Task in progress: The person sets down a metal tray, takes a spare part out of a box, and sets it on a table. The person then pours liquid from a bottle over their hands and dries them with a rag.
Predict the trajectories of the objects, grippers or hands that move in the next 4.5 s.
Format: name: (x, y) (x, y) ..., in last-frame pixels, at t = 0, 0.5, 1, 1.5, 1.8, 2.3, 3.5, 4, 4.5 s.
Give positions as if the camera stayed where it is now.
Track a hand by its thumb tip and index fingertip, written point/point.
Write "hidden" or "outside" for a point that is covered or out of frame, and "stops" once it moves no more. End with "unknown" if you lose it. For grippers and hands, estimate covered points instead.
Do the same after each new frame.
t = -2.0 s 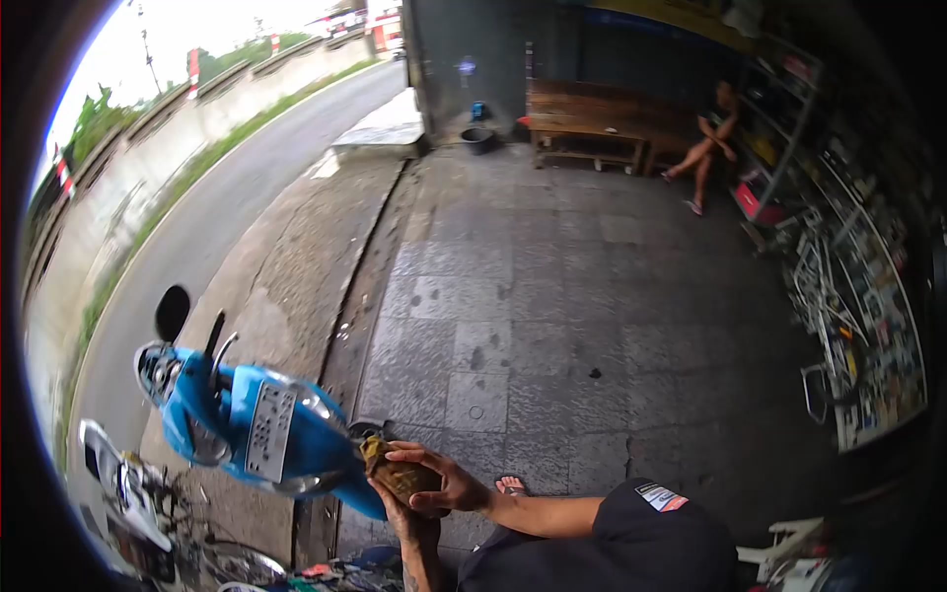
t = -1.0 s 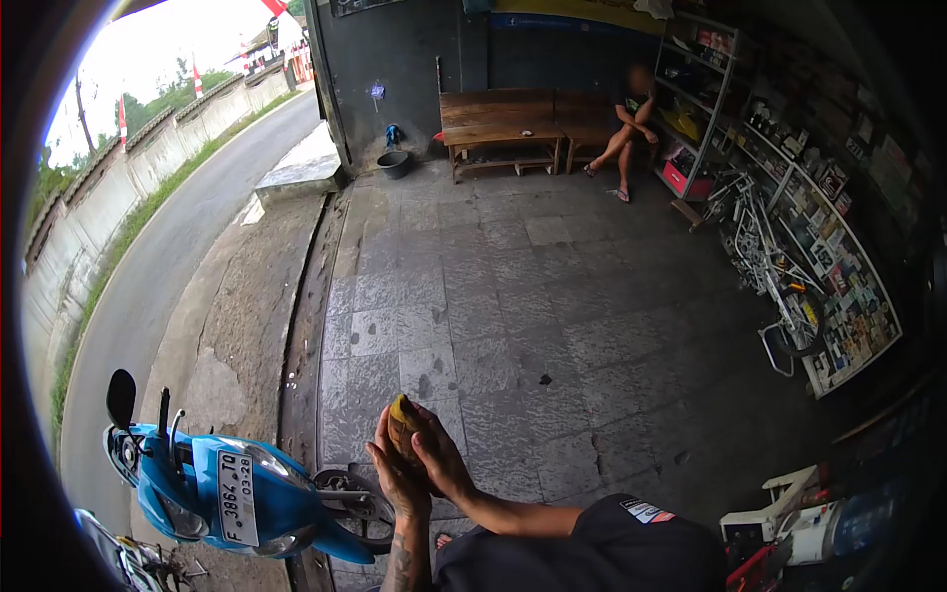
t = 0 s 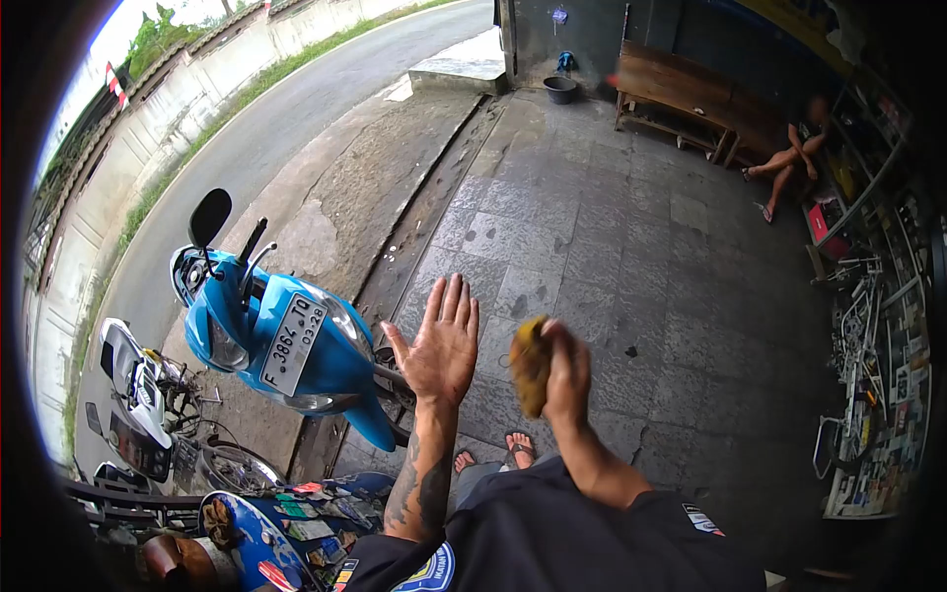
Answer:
dirty yellow-brown rag: (530, 364) (502, 335) (507, 388) (498, 311) (509, 327) (476, 357) (493, 338) (502, 385) (471, 371)
left hand: (383, 321)/(448, 281) (443, 322)/(494, 293) (476, 334)/(489, 266) (457, 311)/(510, 294) (428, 312)/(497, 292) (440, 309)/(474, 303) (525, 396)/(515, 349) (516, 431)/(512, 400) (461, 358)/(493, 341)
right hand: (547, 333)/(532, 353) (518, 331)/(510, 331) (530, 345)/(510, 346) (514, 297)/(513, 307) (517, 283)/(498, 295) (483, 330)/(483, 346) (486, 315)/(492, 321) (464, 382)/(474, 383) (491, 342)/(490, 331)

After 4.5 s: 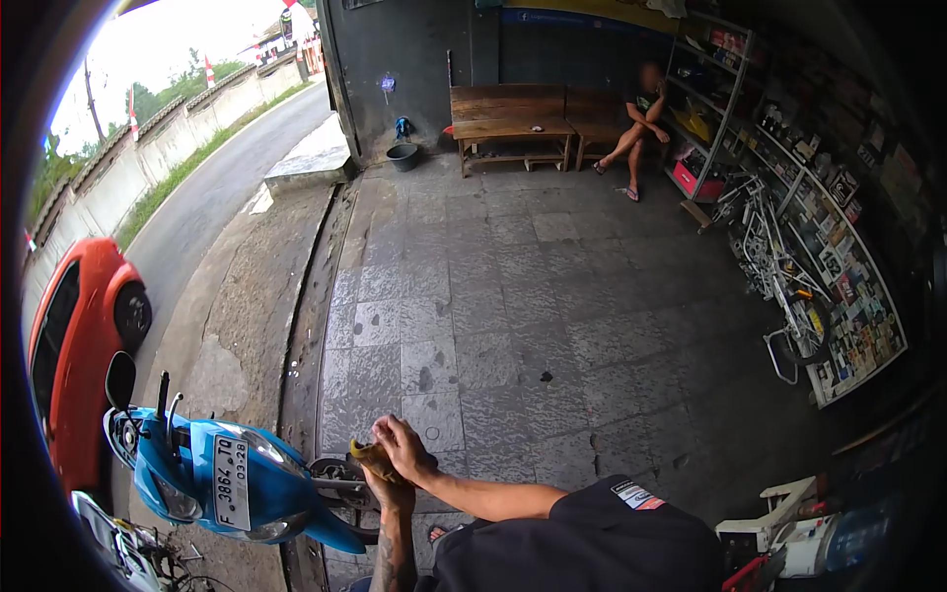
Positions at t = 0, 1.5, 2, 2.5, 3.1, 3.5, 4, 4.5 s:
dirty yellow-brown rag: (373, 460) (353, 429) (383, 424) (342, 420) (382, 455) (407, 467) (404, 455) (429, 452)
left hand: (359, 453)/(381, 428) (329, 428)/(350, 421) (378, 432)/(388, 406) (360, 440)/(347, 418) (387, 432)/(372, 428) (416, 444)/(403, 446) (403, 446)/(393, 447) (435, 439)/(424, 441)
right hand: (378, 430)/(376, 420) (476, 362)/(411, 336) (451, 376)/(391, 327) (414, 433)/(337, 426) (378, 444)/(351, 427) (363, 477)/(342, 462) (378, 482)/(355, 473) (384, 456)/(370, 440)

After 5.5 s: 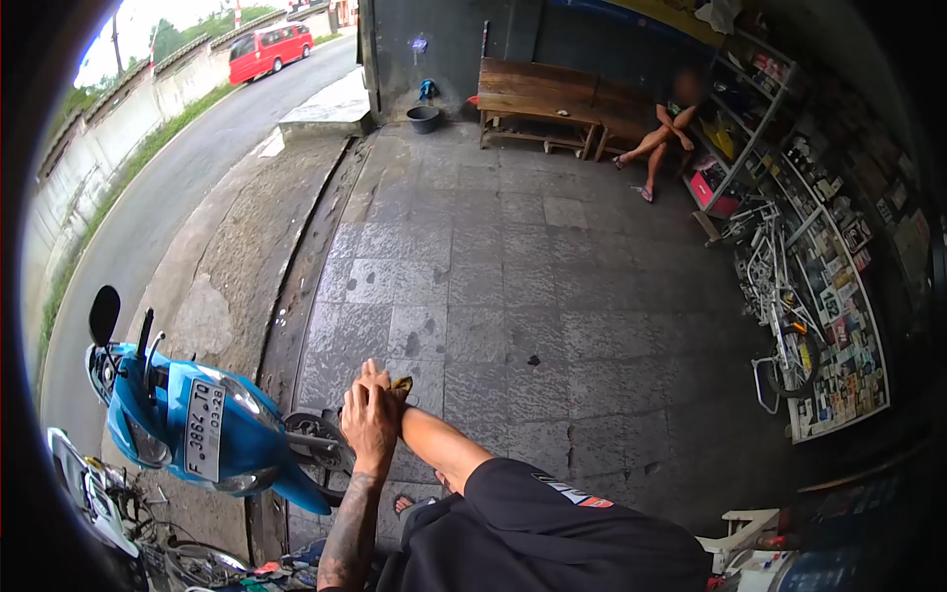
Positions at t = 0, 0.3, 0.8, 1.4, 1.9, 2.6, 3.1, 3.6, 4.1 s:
dirty yellow-brown rag: (397, 392) (322, 394) (305, 381) (376, 384) (348, 378) (356, 405) (348, 400) (387, 450) (369, 428)
left hand: (387, 390)/(379, 394) (312, 393)/(311, 400) (294, 385)/(297, 389) (362, 388)/(355, 388) (332, 380)/(331, 384) (344, 398)/(337, 404) (327, 401)/(342, 400) (358, 444)/(368, 440) (351, 438)/(358, 407)
right hand: (354, 393)/(357, 378) (349, 371)/(349, 358) (322, 368)/(318, 364) (365, 333)/(359, 331) (331, 378)/(325, 357) (367, 447)/(362, 439) (350, 409)/(322, 432) (387, 363)/(375, 354) (344, 428)/(327, 416)

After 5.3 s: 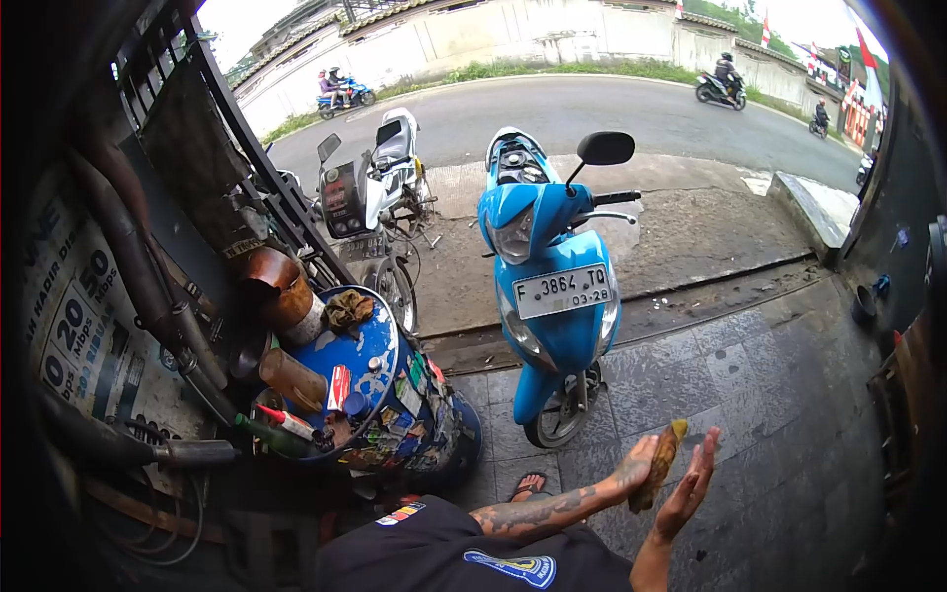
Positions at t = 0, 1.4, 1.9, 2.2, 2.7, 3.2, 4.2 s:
dirty yellow-brown rag: (658, 463) (620, 465) (630, 490) (629, 497) (623, 456) (627, 495) (659, 490)
left hand: (656, 435)/(665, 443) (630, 445)/(639, 452) (647, 471)/(654, 482) (638, 483)/(650, 495) (624, 443)/(639, 442) (638, 483)/(658, 486) (661, 478)/(674, 481)
right hand: (708, 468)/(716, 433) (695, 473)/(698, 439) (682, 473)/(676, 438) (668, 481)/(668, 445) (669, 487)/(677, 452) (659, 495)/(640, 474) (761, 492)/(771, 471)

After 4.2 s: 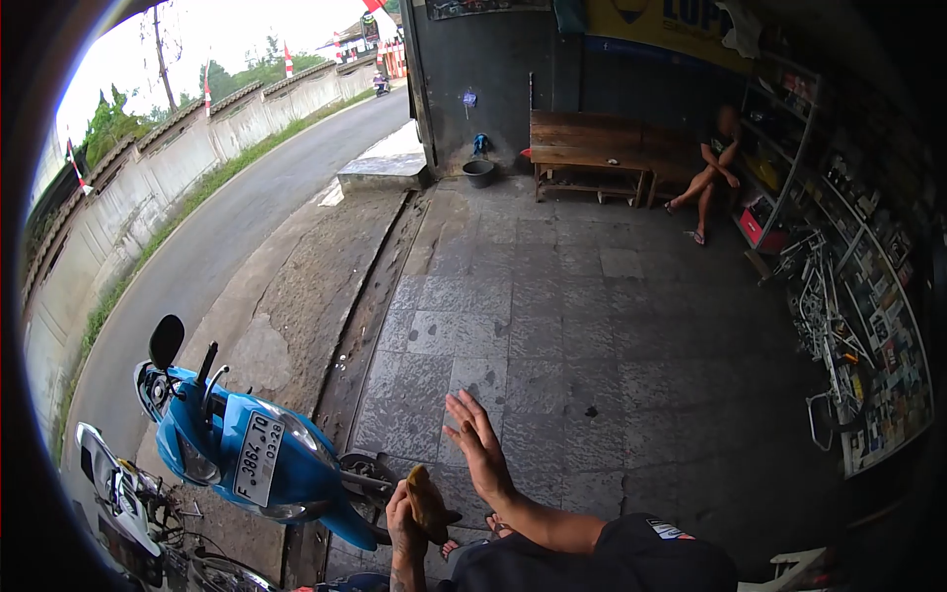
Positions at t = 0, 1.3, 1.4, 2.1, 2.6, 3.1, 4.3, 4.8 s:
dirty yellow-brown rag: (426, 503) (397, 500) (405, 456) (391, 436) (461, 484) (424, 445) (370, 484) (370, 482)
left hand: (414, 498)/(426, 487) (388, 493)/(400, 481) (408, 483)/(413, 458) (368, 443)/(389, 439) (437, 447)/(437, 428) (403, 447)/(398, 408) (307, 443)/(329, 417) (338, 455)/(354, 434)
right hand: (466, 424)/(469, 391) (424, 453)/(405, 434) (380, 507)/(365, 472) (405, 478)/(393, 441) (450, 405)/(459, 374) (429, 453)/(430, 421) (358, 491)/(367, 472) (360, 489)/(367, 475)

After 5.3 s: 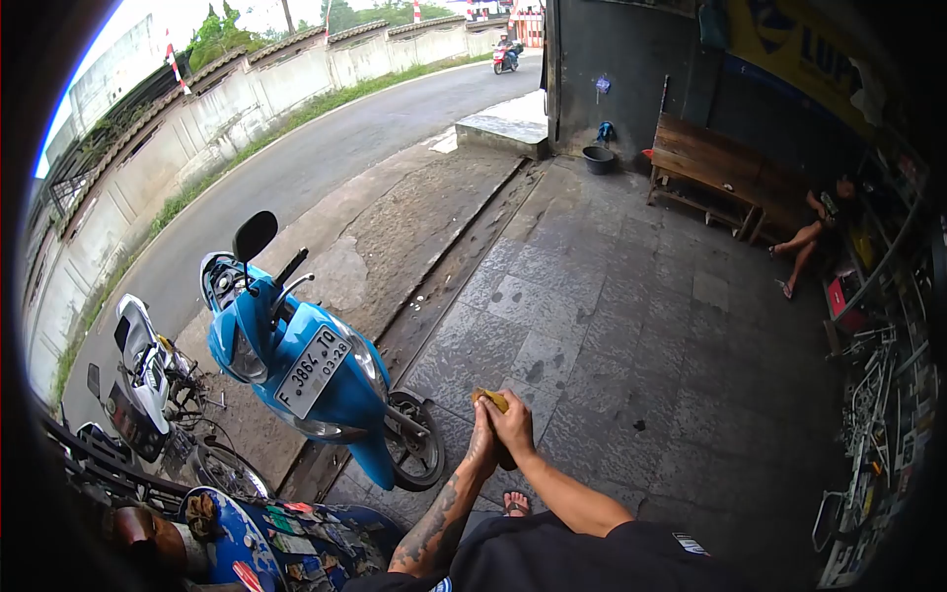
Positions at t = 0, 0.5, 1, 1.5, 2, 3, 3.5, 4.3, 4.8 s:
dirty yellow-brown rag: (496, 414) (502, 404) (481, 432) (457, 436) (444, 421) (508, 426) (519, 452) (453, 470) (290, 556)
left hand: (480, 401)/(504, 397) (490, 417)/(505, 407) (421, 412)/(461, 396) (429, 422)/(465, 400) (448, 432)/(447, 421) (503, 414)/(495, 423) (503, 418)/(514, 428) (437, 475)/(441, 474) (288, 563)/(281, 555)
right hand: (485, 399)/(495, 398) (500, 399)/(506, 399) (495, 413)/(483, 403) (466, 422)/(461, 405) (430, 443)/(431, 404) (496, 456)/(499, 429) (538, 426)/(513, 467) (457, 442)/(456, 453) (291, 566)/(284, 543)

